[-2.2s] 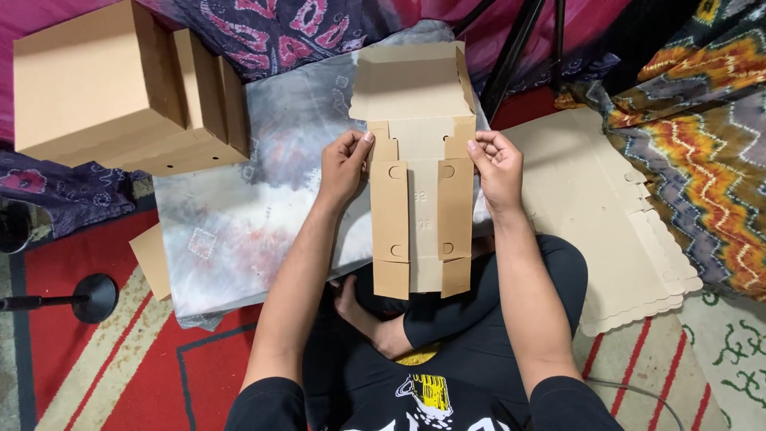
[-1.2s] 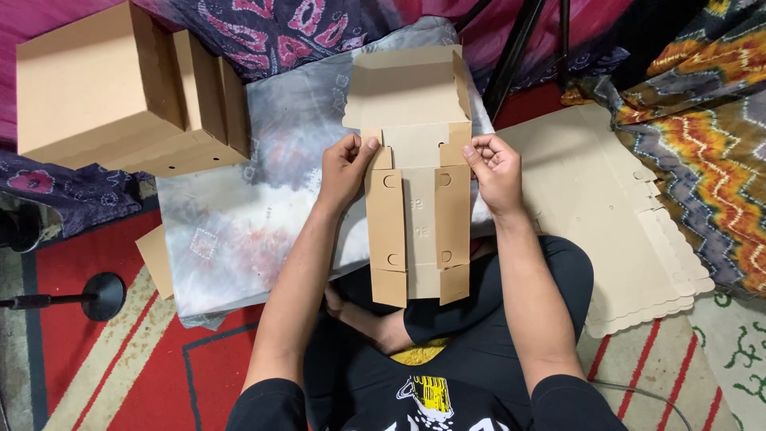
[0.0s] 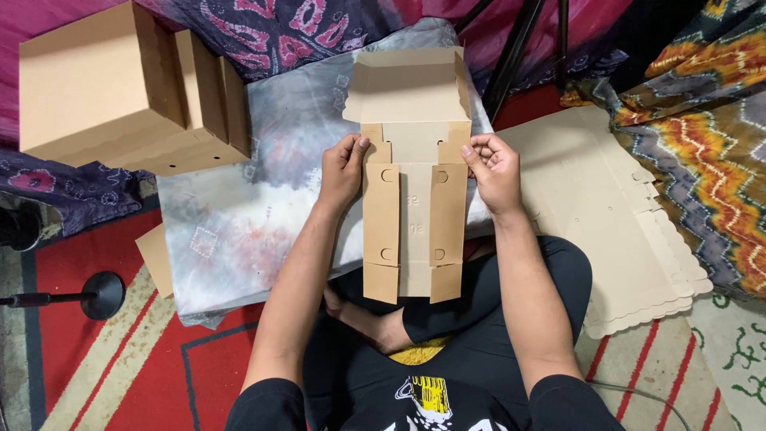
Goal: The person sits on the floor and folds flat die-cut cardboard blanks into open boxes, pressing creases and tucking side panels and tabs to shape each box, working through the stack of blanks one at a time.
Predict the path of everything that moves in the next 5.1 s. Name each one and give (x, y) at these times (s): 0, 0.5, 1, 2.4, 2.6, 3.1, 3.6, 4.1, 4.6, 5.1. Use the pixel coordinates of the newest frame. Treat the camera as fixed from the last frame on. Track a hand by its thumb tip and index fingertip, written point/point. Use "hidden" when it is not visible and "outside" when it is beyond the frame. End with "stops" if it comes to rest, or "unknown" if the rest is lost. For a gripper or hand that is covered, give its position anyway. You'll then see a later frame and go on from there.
left hand: (365, 135)/(373, 150) (377, 146)/(372, 154) (381, 153)/(376, 146) (359, 136)/(364, 149) (361, 139)/(366, 152) (356, 135)/(366, 121) (362, 141)/(343, 113) (362, 143)/(366, 134) (362, 144)/(368, 147) (366, 144)/(361, 164)
right hand: (462, 146)/(465, 143) (461, 146)/(463, 138) (464, 142)/(464, 134) (452, 149)/(454, 152) (454, 147)/(458, 141) (453, 149)/(463, 125) (459, 143)/(460, 130) (463, 142)/(462, 143) (462, 141)/(460, 153) (459, 143)/(462, 165)

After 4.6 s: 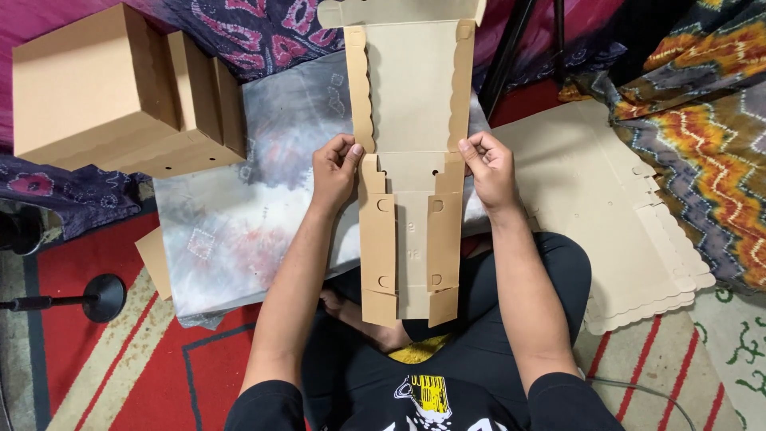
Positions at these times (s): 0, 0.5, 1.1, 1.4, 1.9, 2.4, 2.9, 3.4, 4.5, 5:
brown die-cut cardboard box blank: (410, 169) (410, 175) (411, 177) (410, 177) (408, 183) (409, 188) (407, 193) (408, 198) (407, 210) (407, 213)
left hand: (360, 144)/(366, 147) (363, 143)/(358, 164) (374, 144)/(375, 149) (365, 141)/(367, 158) (365, 140)/(363, 162) (364, 144)/(349, 115) (350, 136)/(361, 134) (359, 138)/(357, 156) (351, 133)/(360, 146) (353, 135)/(359, 130)
right hand: (459, 140)/(457, 152) (457, 142)/(459, 164) (452, 147)/(462, 153) (453, 144)/(461, 154) (457, 146)/(462, 159) (453, 148)/(456, 161) (447, 150)/(453, 150) (455, 144)/(454, 157) (450, 150)/(453, 148) (454, 143)/(455, 156)

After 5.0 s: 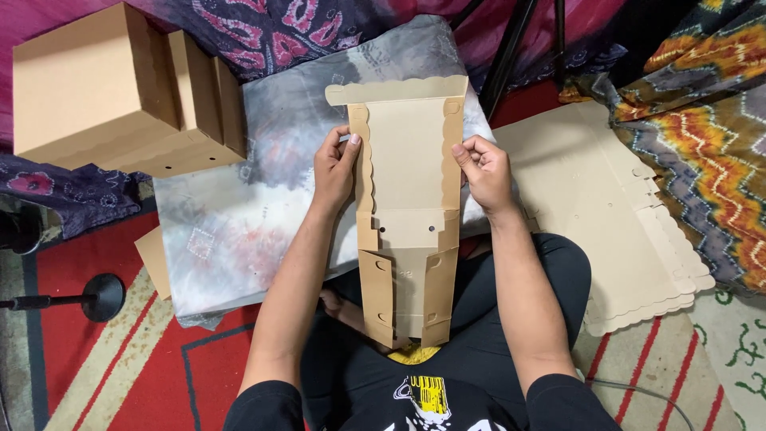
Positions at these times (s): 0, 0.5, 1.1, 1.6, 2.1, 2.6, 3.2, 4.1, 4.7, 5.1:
brown die-cut cardboard box blank: (408, 214) (408, 217) (408, 222) (409, 232) (406, 237) (405, 238) (407, 237) (405, 246) (406, 260) (404, 263)
left hand: (355, 136)/(361, 131) (358, 136)/(358, 149) (365, 140)/(364, 142) (366, 145)/(362, 159) (360, 137)/(362, 154) (361, 135)/(365, 143) (358, 136)/(366, 138) (357, 136)/(355, 128) (357, 137)/(360, 155) (359, 139)/(360, 159)
right hand: (456, 144)/(456, 157) (450, 149)/(454, 148) (452, 147)/(449, 159) (451, 144)/(454, 157) (451, 147)/(453, 165) (449, 151)/(458, 149) (454, 146)/(455, 135) (460, 145)/(459, 131) (459, 146)/(458, 156) (456, 149)/(454, 161)

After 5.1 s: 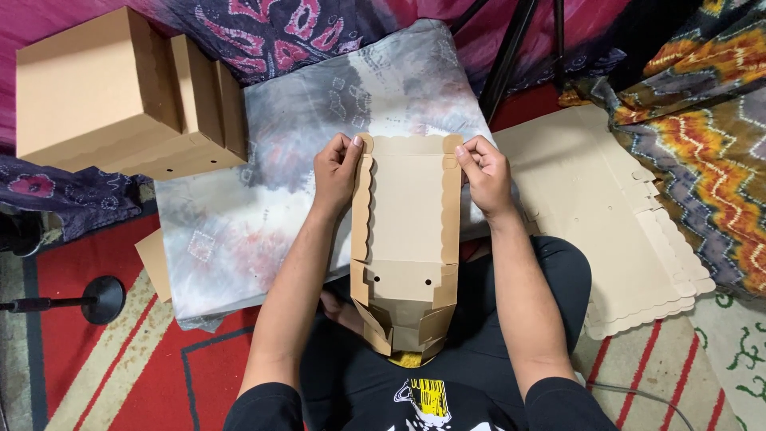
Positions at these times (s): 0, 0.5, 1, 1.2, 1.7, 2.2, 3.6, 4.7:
brown die-cut cardboard box blank: (405, 262) (403, 268) (405, 271) (405, 273) stops
right hand: (456, 148)/(454, 160) (454, 152)/(453, 163) (453, 147)/(458, 169) (453, 148)/(461, 172) (452, 148)/(461, 176) (450, 150)/(460, 177) (452, 145)/(458, 171) (451, 147)/(457, 171)

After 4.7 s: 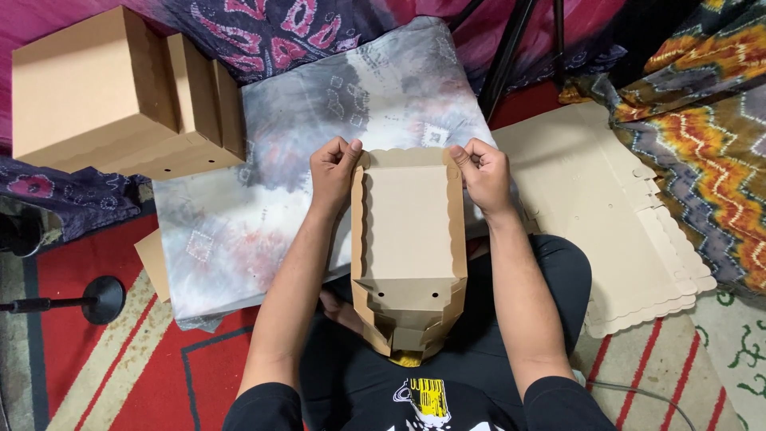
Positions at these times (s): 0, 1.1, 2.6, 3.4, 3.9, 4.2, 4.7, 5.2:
brown die-cut cardboard box blank: (409, 277) (409, 270) (411, 239) (413, 227) (412, 219) (403, 211) (417, 205) (413, 196)
left hand: (359, 139)/(354, 166) (359, 140)/(360, 176) (366, 146)/(364, 176) (370, 152)/(373, 183) (366, 152)/(369, 185) (353, 144)/(359, 175) (373, 149)/(370, 178) (364, 145)/(361, 173)
right hand: (451, 147)/(457, 170) (459, 141)/(464, 174) (463, 144)/(469, 183) (469, 143)/(468, 186) (466, 144)/(466, 188) (453, 150)/(460, 190) (470, 139)/(467, 177) (458, 145)/(465, 179)

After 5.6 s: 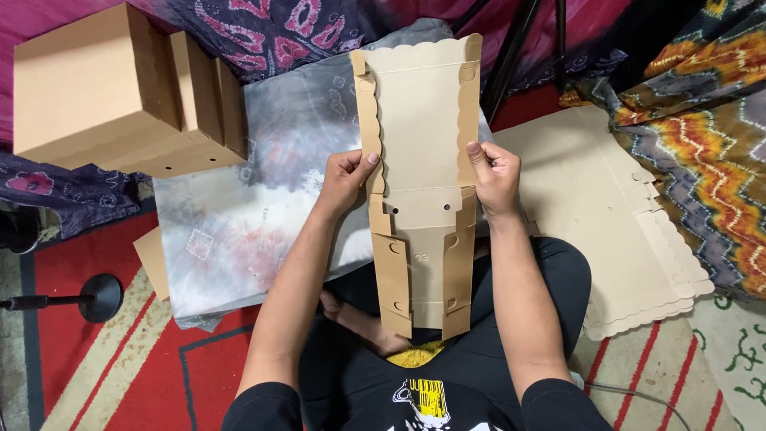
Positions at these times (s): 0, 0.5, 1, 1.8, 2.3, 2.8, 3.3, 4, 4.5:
brown die-cut cardboard box blank: (421, 193) (413, 189) (425, 183) (421, 175) (415, 169) (419, 166) (417, 164) (422, 160) (422, 158)
left hand: (381, 154)/(372, 182) (365, 143)/(360, 171) (384, 157)/(376, 182) (377, 153)/(368, 178) (367, 147)/(361, 172) (370, 150)/(367, 171) (371, 151)/(366, 170) (378, 154)/(367, 177) (381, 157)/(370, 179)
right hand: (471, 140)/(473, 174) (456, 150)/(469, 183) (473, 141)/(477, 175) (469, 144)/(472, 172) (460, 146)/(464, 173) (467, 143)/(469, 170) (464, 146)/(465, 171) (475, 140)/(476, 175) (474, 142)/(475, 170)

